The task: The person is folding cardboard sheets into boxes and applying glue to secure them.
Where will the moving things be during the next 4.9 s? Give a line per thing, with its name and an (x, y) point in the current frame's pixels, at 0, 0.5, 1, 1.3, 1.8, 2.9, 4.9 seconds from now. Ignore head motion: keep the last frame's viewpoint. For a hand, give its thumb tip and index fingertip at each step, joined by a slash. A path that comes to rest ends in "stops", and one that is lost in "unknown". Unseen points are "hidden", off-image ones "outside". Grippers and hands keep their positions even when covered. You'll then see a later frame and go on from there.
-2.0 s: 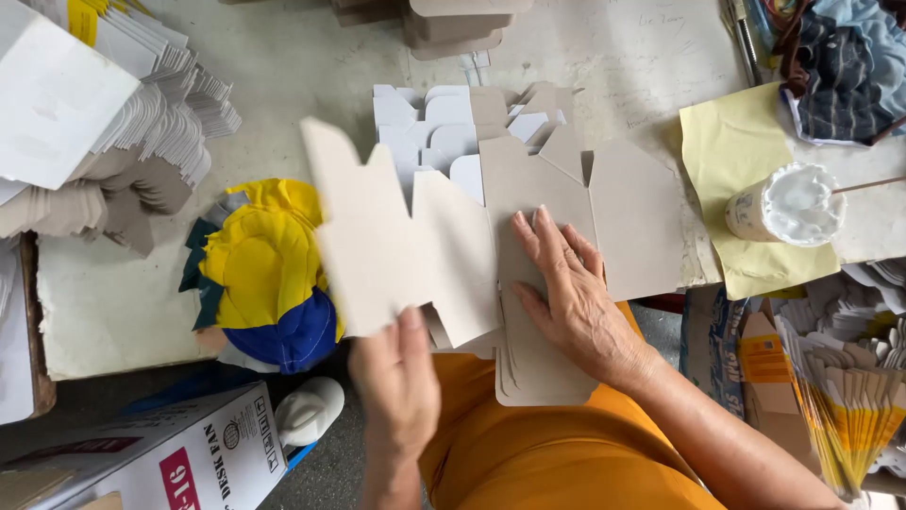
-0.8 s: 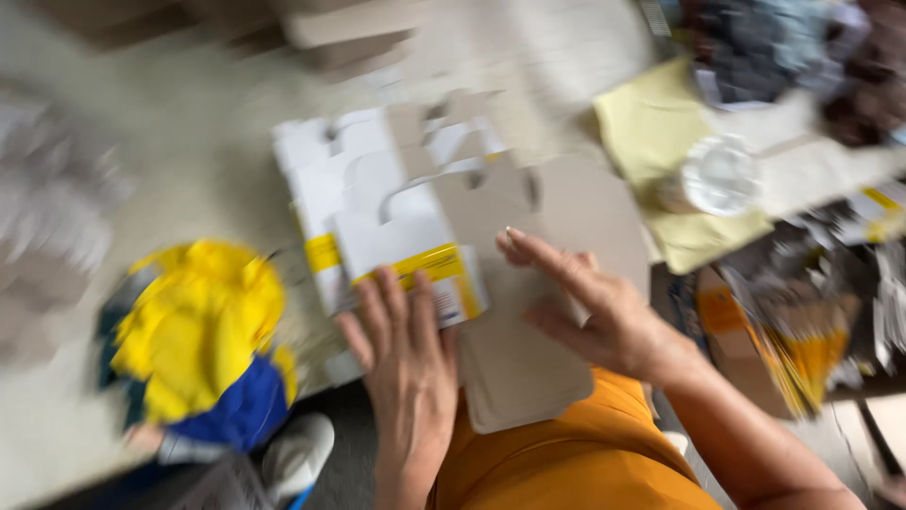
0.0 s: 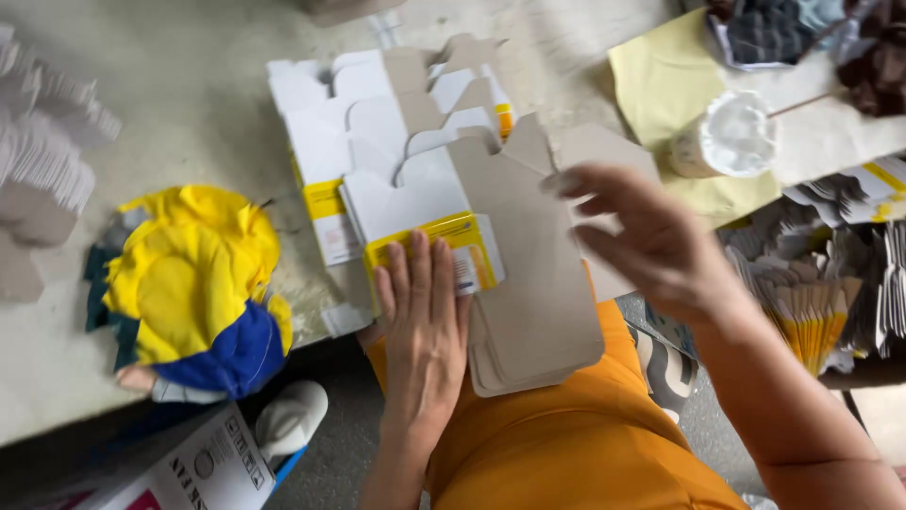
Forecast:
yellow and blue cloth pad: (191, 290) (191, 290) (191, 290) (191, 290) (191, 290) (379, 217) (178, 267)
white and yellow cardboard box blank: (507, 252) (493, 251) (492, 248) (500, 243) (482, 240) (482, 257) (444, 243)
left hand: (468, 295)/(437, 245) (473, 294)/(433, 240) (471, 294)/(432, 243) (469, 294)/(432, 242) (452, 281)/(415, 227) (426, 252)/(418, 179) (486, 265)/(455, 205)
right hand: (582, 234)/(567, 180) (515, 246)/(492, 238) (505, 224)/(478, 213) (549, 295)/(517, 286) (611, 239)/(689, 103) (485, 231)/(487, 158) (445, 242)/(318, 124)

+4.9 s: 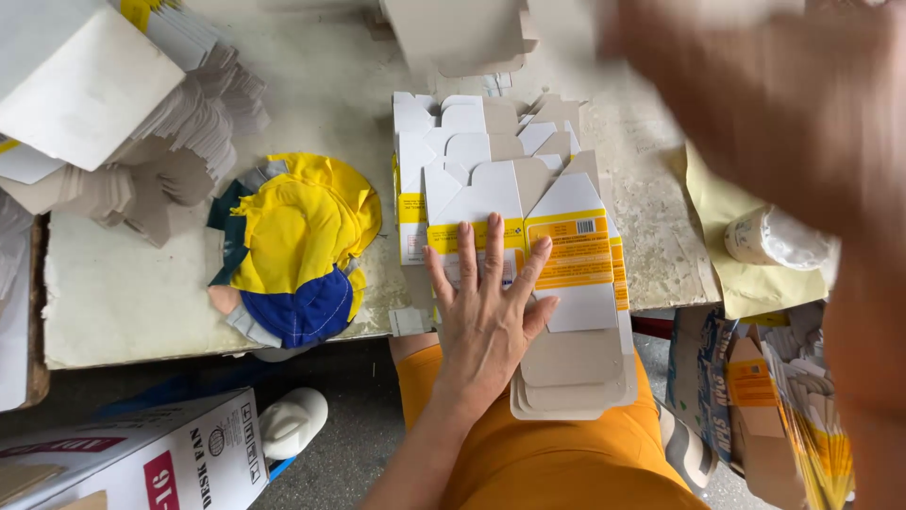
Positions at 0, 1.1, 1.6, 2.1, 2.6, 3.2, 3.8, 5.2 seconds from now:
white and yellow cardboard box blank: hidden (557, 267) (552, 265) (550, 263) (553, 262) (555, 262) (551, 261) (527, 268)
left hand: (558, 296)/(546, 238) (502, 298)/(488, 235) (527, 299)/(496, 239) (527, 297)/(493, 237) (526, 295)/(493, 235) (527, 296)/(495, 237) (526, 295)/(499, 246) (473, 407)/(490, 368)
right hand: (605, 245)/(567, 141) (566, 267)/(620, 188) (568, 254)/(568, 204) (563, 247)/(548, 225) (571, 268)/(546, 251) (591, 290)/(551, 271) (671, 281)/(774, 164) (560, 277)/(578, 220)

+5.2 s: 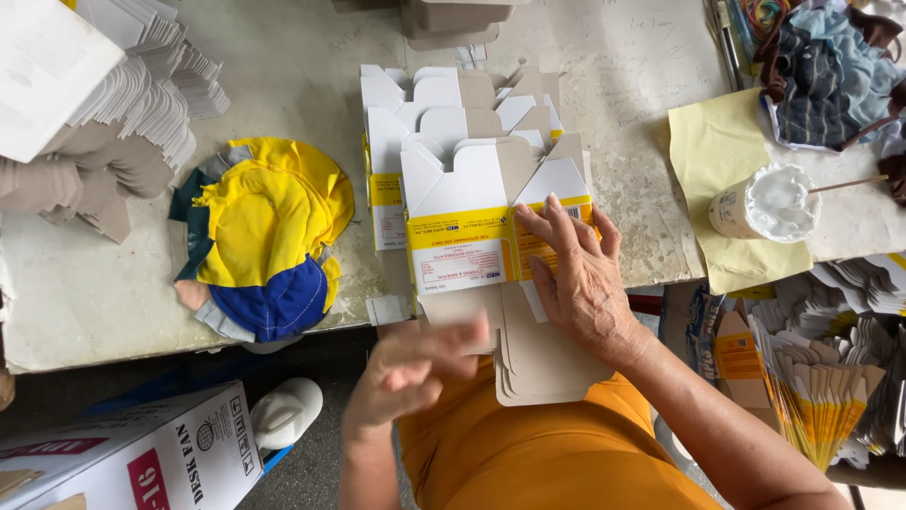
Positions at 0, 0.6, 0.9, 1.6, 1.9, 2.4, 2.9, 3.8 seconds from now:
left hand: (449, 394)/(465, 355) (467, 295)/(479, 286) (471, 292)/(481, 283) (468, 321)/(473, 311) (472, 317)/(475, 307) (475, 315)/(477, 306) (492, 297)/(491, 289) (382, 221)/(378, 185)
right hand: (537, 260)/(550, 200) (535, 259)/(544, 197) (537, 260)/(544, 198) (538, 256)/(546, 195) (538, 260)/(546, 199) (537, 259)/(546, 197) (537, 261)/(547, 199) (540, 253)/(596, 178)

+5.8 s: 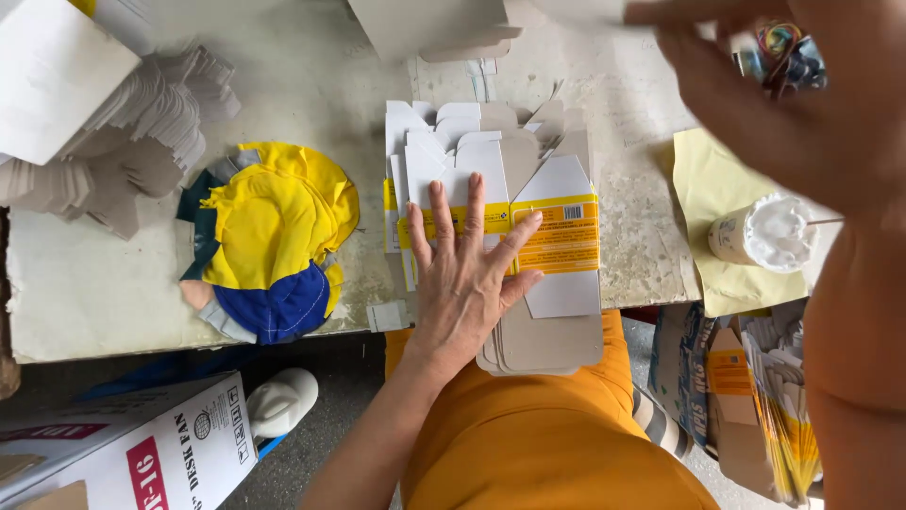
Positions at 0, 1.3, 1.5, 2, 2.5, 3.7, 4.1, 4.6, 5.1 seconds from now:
yellow and blue cloth pad: (272, 241) (272, 241) (272, 241) (272, 241) (272, 241) (272, 241) (272, 241) (287, 219) (462, 236)
white and yellow cardboard box blank: hidden (540, 245) (542, 244) (539, 242) (537, 243) (555, 239) (515, 242) (516, 244) (536, 240)
left hand: (542, 277)/(534, 214) (508, 298)/(470, 214) (517, 283)/(474, 214) (515, 284)/(471, 215) (519, 277)/(470, 214) (512, 282)/(476, 211) (506, 284)/(475, 209) (323, 239)/(306, 191) (512, 266)/(517, 205)

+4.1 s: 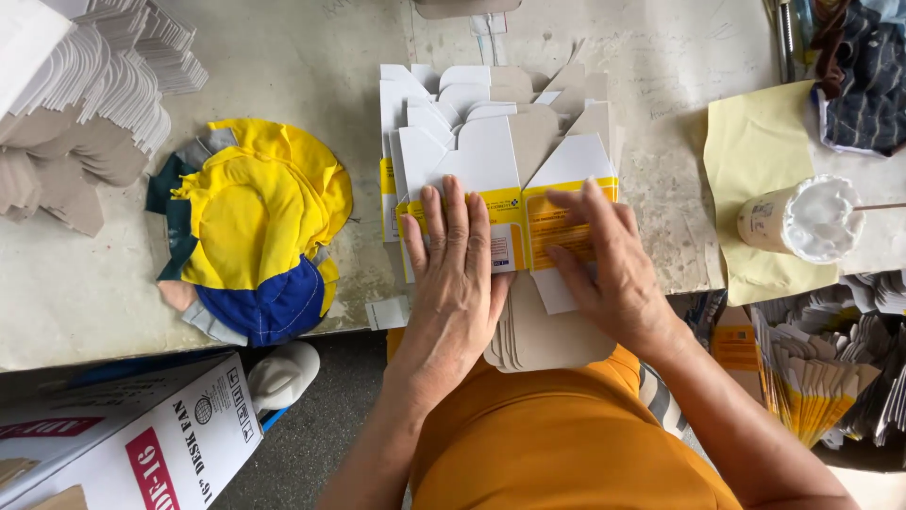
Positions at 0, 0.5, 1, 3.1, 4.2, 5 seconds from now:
yellow and blue cloth pad: (252, 229) (251, 209) (439, 226) (231, 208) stops
white and yellow cardboard box blank: (517, 234) (519, 236) (541, 230) (512, 236) hidden hidden
white and yellow cardboard box blank: hidden hidden hidden hidden (552, 241) (571, 232)
left hand: (507, 279)/(473, 197) (300, 232)/(276, 179) (514, 262)/(520, 194) (543, 254)/(536, 192) (491, 289)/(460, 211) (520, 284)/(502, 209)
right hand: (554, 249)/(590, 176) (551, 241)/(575, 175) (553, 244)/(569, 176) unknown

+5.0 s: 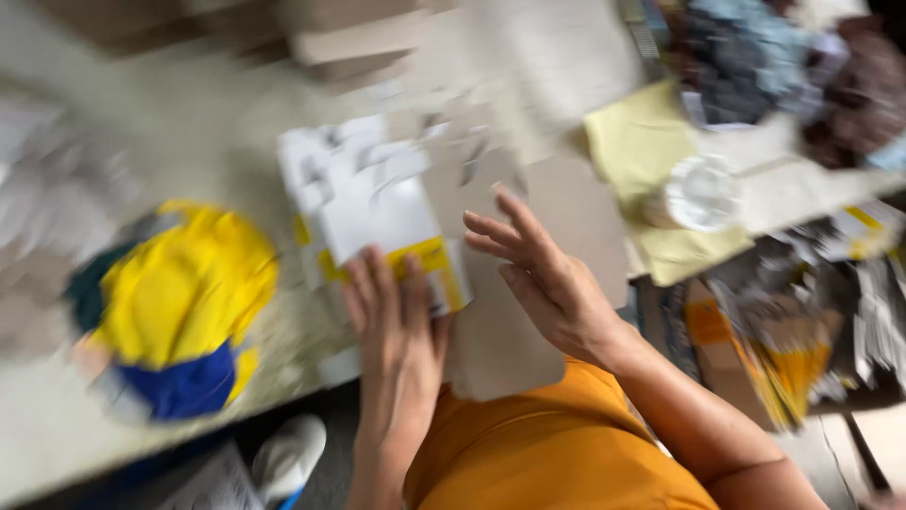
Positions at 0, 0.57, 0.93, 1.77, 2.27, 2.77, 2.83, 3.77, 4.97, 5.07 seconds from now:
yellow and blue cloth pad: (177, 309) (177, 309) (177, 309) (177, 309) (177, 309) (177, 309) (177, 309) (177, 309) (397, 294) (406, 327)
white and yellow cardboard box blank: (478, 262) (488, 286) (478, 285) (468, 279) (468, 278) (472, 279) (470, 281) (439, 280) (456, 273) (449, 276)
left hand: (449, 319)/(410, 259) (459, 332)/(415, 278) (461, 327)/(411, 271) (463, 329)/(407, 270) (462, 327)/(408, 270) (462, 331)/(415, 273) (461, 332)/(418, 275) (446, 315)/(412, 258) (458, 323)/(441, 268) (463, 353)/(448, 300)
right hand: (523, 266)/(516, 198) (746, 204)/(714, 188) (487, 284)/(464, 265) (484, 264)/(452, 253) (493, 279)/(460, 269) (503, 285)/(490, 225) (494, 279)/(487, 202) (488, 275)/(531, 192) (471, 269)/(515, 199) (469, 269)/(510, 200)

